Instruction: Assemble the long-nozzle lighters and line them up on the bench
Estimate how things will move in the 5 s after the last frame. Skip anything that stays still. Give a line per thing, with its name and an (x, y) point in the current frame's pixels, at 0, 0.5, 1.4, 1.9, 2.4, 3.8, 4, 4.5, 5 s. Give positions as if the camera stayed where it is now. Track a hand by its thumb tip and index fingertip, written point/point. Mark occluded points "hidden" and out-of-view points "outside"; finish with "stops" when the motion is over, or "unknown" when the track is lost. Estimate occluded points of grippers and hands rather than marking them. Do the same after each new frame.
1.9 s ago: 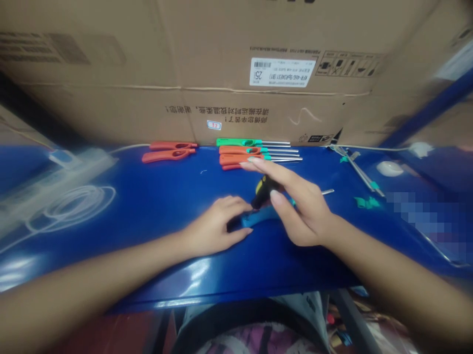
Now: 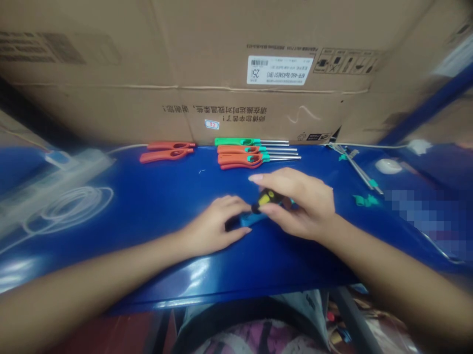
blue long-nozzle lighter: (259, 216) (261, 214) (255, 218) (263, 213) (263, 213) (260, 218) (265, 213) (261, 176) (254, 136)
black and yellow screwdriver: (267, 201) (263, 187) (275, 200) (265, 195) (263, 193) (269, 193) (285, 167) (330, 154) hidden
left hand: (251, 229)/(256, 216) (250, 230)/(257, 214) (251, 229)/(256, 217) (250, 230)/(255, 215) (250, 230)/(256, 214) (250, 229)/(255, 214) (237, 226)/(249, 210) (228, 181)/(228, 175) (233, 136)/(233, 132)
right hand: (260, 206)/(250, 185) (272, 193)/(248, 165) (258, 206)/(253, 185) (275, 197)/(249, 168) (264, 196)/(246, 179) (253, 207)/(247, 185) (282, 166)/(281, 149) (329, 152)/(324, 152) (319, 177)/(309, 166)

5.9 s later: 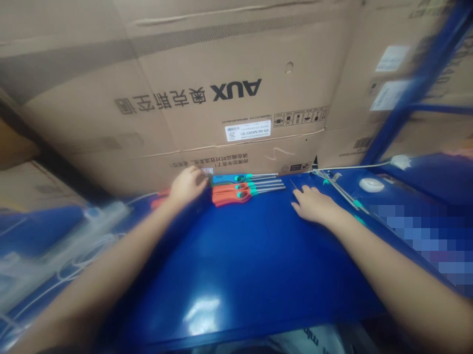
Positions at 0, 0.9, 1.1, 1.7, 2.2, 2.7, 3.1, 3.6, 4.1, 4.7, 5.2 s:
red lighter shell half: (160, 203) (202, 198) (246, 241) (252, 245) (235, 245) (239, 246) (238, 236) (237, 235) (228, 224) stops
red lighter shell half: hidden hidden hidden hidden hidden hidden (236, 243) (248, 254) (248, 255) (239, 243) (230, 245)
metal nozzle tube with wires: hidden hidden hidden (327, 176) (289, 196) (278, 218) (280, 217) (280, 217) (282, 216) (275, 210) (266, 229)
left hand: (207, 178)/(206, 176) (205, 203)/(201, 207) (241, 245)/(235, 249) (256, 257)/(260, 234) (227, 253)/(229, 243) (231, 255)/(232, 242) (230, 250)/(231, 229) (228, 243)/(228, 229) (235, 268)/(241, 255) (215, 243)/(230, 238) (227, 252)/(230, 234)
right hand: (293, 202)/(295, 196) (290, 203)/(291, 191) (310, 191)/(314, 183) (330, 188)/(334, 182) (295, 201)/(293, 199) (260, 254)/(257, 239) (256, 226)/(261, 230) (262, 243)/(273, 243) (277, 217)/(281, 219) (266, 211)/(271, 212) (258, 228)/(264, 234)

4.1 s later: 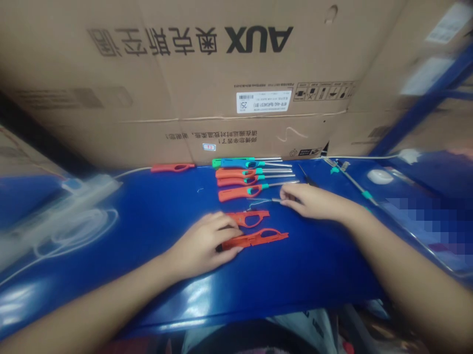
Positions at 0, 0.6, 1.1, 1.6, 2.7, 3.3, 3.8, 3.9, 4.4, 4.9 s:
red lighter shell half: (254, 239) (244, 227) (236, 229) (237, 228) (237, 228) (236, 230) stops
metal nozzle tube with wires: (293, 202) (292, 194) (281, 214) (278, 217) (273, 232) (263, 234) (261, 236) (260, 237) (259, 236) (257, 235)
left hand: (240, 252)/(246, 239) (218, 226)/(234, 221) (232, 235)/(235, 217) (230, 229)/(237, 223) (231, 226)/(236, 226) stops
right hand: (285, 202)/(288, 204) (278, 195)/(281, 197) (269, 213)/(273, 220) (266, 217)/(268, 221) (267, 232)/(274, 237) (252, 238)/(249, 237) (252, 239)/(251, 237) (249, 240)/(252, 237) (248, 239)/(255, 237) (250, 236)/(248, 236)

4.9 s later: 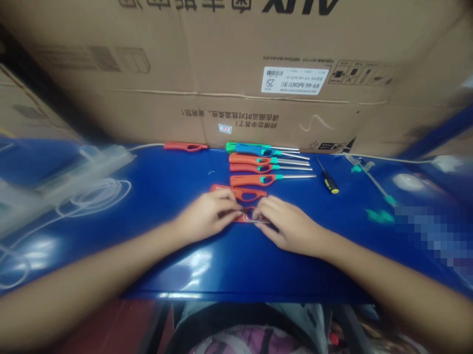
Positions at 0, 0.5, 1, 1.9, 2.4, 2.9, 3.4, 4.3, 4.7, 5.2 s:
metal nozzle tube with wires: (268, 223) (269, 225) (269, 225) (268, 226) (268, 227) (275, 225) (280, 228) (286, 219) stops
left hand: (240, 213)/(244, 213) (241, 212)/(245, 212) (241, 214)/(245, 214) (241, 214)/(245, 214) (242, 217)/(245, 217) (240, 216)/(244, 216) (237, 221)/(241, 220) (235, 224)/(243, 219) (235, 223)/(245, 214) (238, 222)/(257, 214)
right hand: (259, 224)/(257, 223) (255, 229)/(260, 225) (255, 228)/(257, 225) (256, 228)/(257, 227) (251, 232)/(261, 229) (261, 225)/(264, 229) (269, 231)/(270, 232) (285, 218)/(285, 222) (282, 220)/(282, 221) (279, 222)/(284, 227)

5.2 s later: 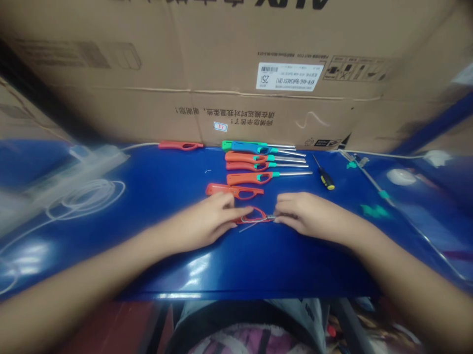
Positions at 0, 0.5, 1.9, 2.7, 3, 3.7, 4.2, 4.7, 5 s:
metal nozzle tube with wires: (285, 216) (282, 215) (287, 213) (287, 213) (287, 213) (288, 213) (287, 214) (298, 215) (299, 216)
left hand: (236, 221)/(255, 212) (238, 221)/(255, 214) (236, 223)/(247, 223) (236, 223)/(247, 220) (233, 224)/(246, 222) (234, 223)/(249, 222) (237, 223)/(247, 220) (237, 220)/(249, 217) (237, 219)/(249, 217)
right hand: (276, 219)/(281, 224) (276, 215)/(280, 221) (265, 218)/(265, 219) (261, 216)/(262, 220) (259, 215)/(260, 217) (262, 215)/(261, 216) (261, 220)/(259, 223) (335, 166)/(330, 153) (343, 174)/(338, 167)

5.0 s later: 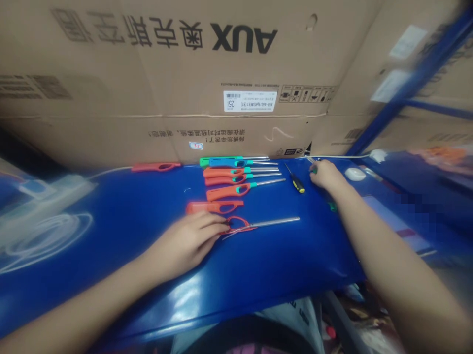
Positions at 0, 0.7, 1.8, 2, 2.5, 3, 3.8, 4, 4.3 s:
red lighter shell half: (233, 226) (230, 227) (224, 233) (224, 234) (221, 235) (227, 236) (229, 229) stops
small green plastic trigger: (314, 169) (269, 191) (234, 228) stops
right hand: (313, 177)/(308, 172) (271, 194)/(268, 185) (243, 229)/(243, 232) (244, 230)/(246, 234) (245, 231)/(247, 236) (246, 244)/(244, 239) (246, 237)/(245, 236) (249, 234)/(245, 231) (287, 178)/(283, 175)

